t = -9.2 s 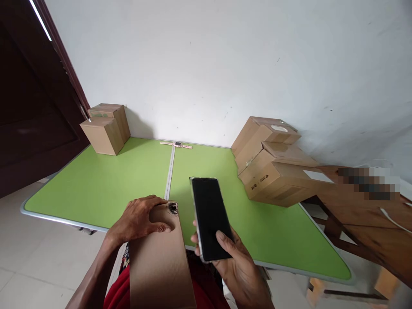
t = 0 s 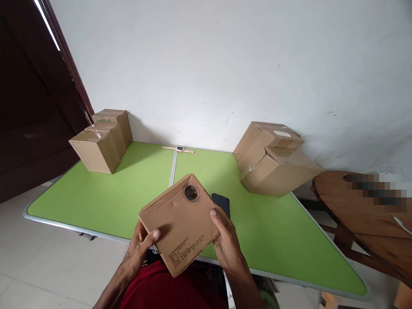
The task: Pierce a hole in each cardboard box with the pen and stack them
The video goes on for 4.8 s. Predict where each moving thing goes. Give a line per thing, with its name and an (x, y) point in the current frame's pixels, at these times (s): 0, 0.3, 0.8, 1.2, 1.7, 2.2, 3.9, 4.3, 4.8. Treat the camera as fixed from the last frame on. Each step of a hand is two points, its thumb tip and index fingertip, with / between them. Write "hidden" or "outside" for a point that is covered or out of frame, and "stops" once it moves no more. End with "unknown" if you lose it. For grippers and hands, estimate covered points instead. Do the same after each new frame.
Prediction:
black and white pen: (196, 194) (196, 194) (196, 194) (196, 194) (195, 194) (194, 225) (195, 187) (193, 193) (193, 193)
smartphone: (221, 204) (221, 204) (221, 204) (221, 204) (221, 204) (221, 204) (221, 204) (220, 211) (230, 220)
printed cardboard box with white label: (181, 224) (181, 253) (174, 259) (168, 266) (172, 264) (175, 263) (175, 258) (175, 257) (175, 260)
left hand: (155, 225)/(156, 209) (151, 221)/(159, 203) (168, 237)/(157, 203) (161, 228)/(156, 211) (160, 254)/(147, 207) (165, 254)/(152, 217) (163, 244)/(157, 218) stops
right hand: (214, 209)/(206, 204) (208, 215)/(200, 212) (183, 223)/(194, 207) (170, 230)/(170, 222) (190, 198)/(194, 202) (183, 221)/(179, 220) (194, 190)/(197, 189) (209, 221)/(227, 220) (225, 223)/(223, 219)

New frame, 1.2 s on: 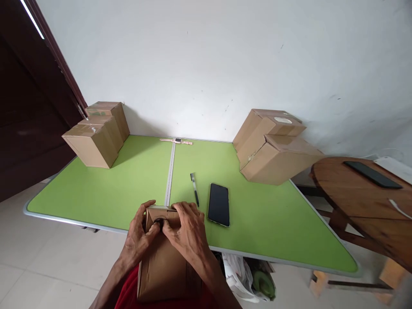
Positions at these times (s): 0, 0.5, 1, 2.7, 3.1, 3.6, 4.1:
black and white pen: (194, 189) (194, 185) (192, 216) (192, 178) (190, 184) stops
smartphone: (219, 204) (219, 204) (219, 204) (219, 204) (218, 200) (228, 209) (167, 231)
printed cardboard box with white label: (169, 255) (171, 252) (173, 251) (176, 247) (175, 246) (176, 249) (176, 252)
left hand: (160, 220)/(155, 204) (160, 244)/(146, 200) (165, 244)/(152, 210) (162, 235)/(156, 210) (161, 233)/(157, 210) (160, 233)/(158, 212) (157, 241)/(159, 213)
right hand: (169, 221)/(169, 214) (189, 190)/(193, 193) (181, 212)/(178, 211) (192, 181)/(196, 180) (208, 210)/(225, 209) (223, 212)/(221, 209) (190, 222)/(162, 225)

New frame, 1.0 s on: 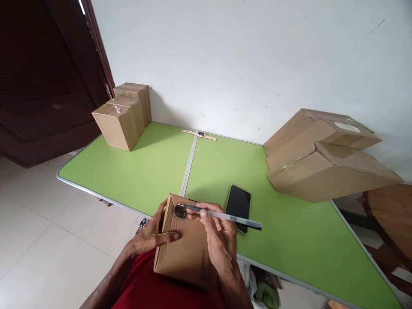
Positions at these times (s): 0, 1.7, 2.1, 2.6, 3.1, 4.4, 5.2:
black and white pen: (222, 216) (224, 175) (223, 182) stops
smartphone: (238, 207) (238, 207) (250, 207) (277, 223) (204, 243) hidden (247, 209)
left hand: (178, 234)/(166, 198) (177, 225)/(171, 199) (176, 223)/(172, 199) (175, 222)/(173, 201) (171, 230)/(173, 203) (174, 227)/(174, 204) (177, 225)/(177, 204)
right hand: (202, 208)/(197, 206) (212, 177)/(216, 177) (224, 211)/(244, 213) (246, 217)/(243, 213) (211, 220)/(180, 215) (254, 221)/(222, 210) (248, 206)/(245, 211)

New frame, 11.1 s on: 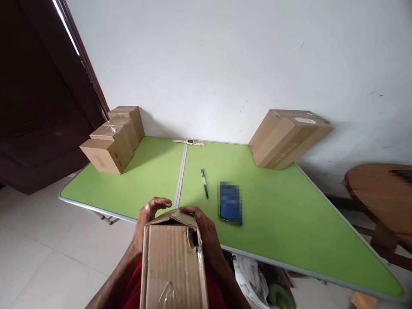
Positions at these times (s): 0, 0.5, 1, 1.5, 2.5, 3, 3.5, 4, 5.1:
black and white pen: (205, 183) (205, 183) (205, 183) (221, 190) (261, 281) (248, 195) (202, 184) (202, 187) (202, 187)
worn narrow cardboard box: (174, 262) (173, 273) (176, 270) (173, 275) (176, 280) (174, 278) (175, 265) (173, 262) (161, 273)
left hand: (144, 200)/(169, 203) (188, 235)/(189, 221) (182, 236)/(186, 241) (183, 264)/(190, 232) (185, 262)/(190, 231) (184, 262)/(188, 232) (181, 258)/(188, 232) (179, 256)/(186, 231) (178, 254)/(185, 241)
right hand: (197, 209)/(181, 212) (192, 241)/(184, 214) (204, 191)/(204, 191) (210, 189)/(212, 195) (225, 259)/(214, 255) (225, 197)/(224, 208) (203, 189)/(208, 190) (217, 206)/(234, 204) unknown

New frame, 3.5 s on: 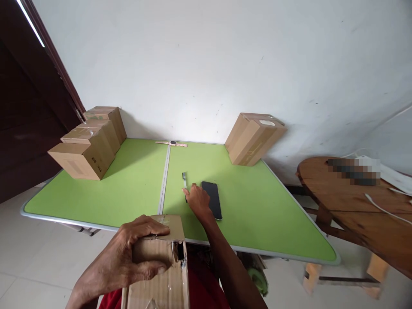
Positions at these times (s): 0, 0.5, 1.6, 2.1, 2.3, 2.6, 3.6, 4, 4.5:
smartphone: (212, 199) (209, 198) hidden hidden hidden (243, 245) (212, 191) stops
worn narrow cardboard box: (159, 270) (157, 268) (144, 281) (147, 284) (147, 284) (157, 266) (162, 247) (155, 241) (131, 227)
left hand: (164, 263)/(171, 235) (162, 260)/(168, 234) (161, 259)/(167, 244) (160, 259)/(169, 244) (164, 258)/(169, 244) (163, 252)/(169, 231) (122, 227)/(125, 206) (136, 277)/(137, 231) (96, 242)/(111, 210)
right hand: (186, 189)/(191, 190) (200, 204)/(214, 201) unknown

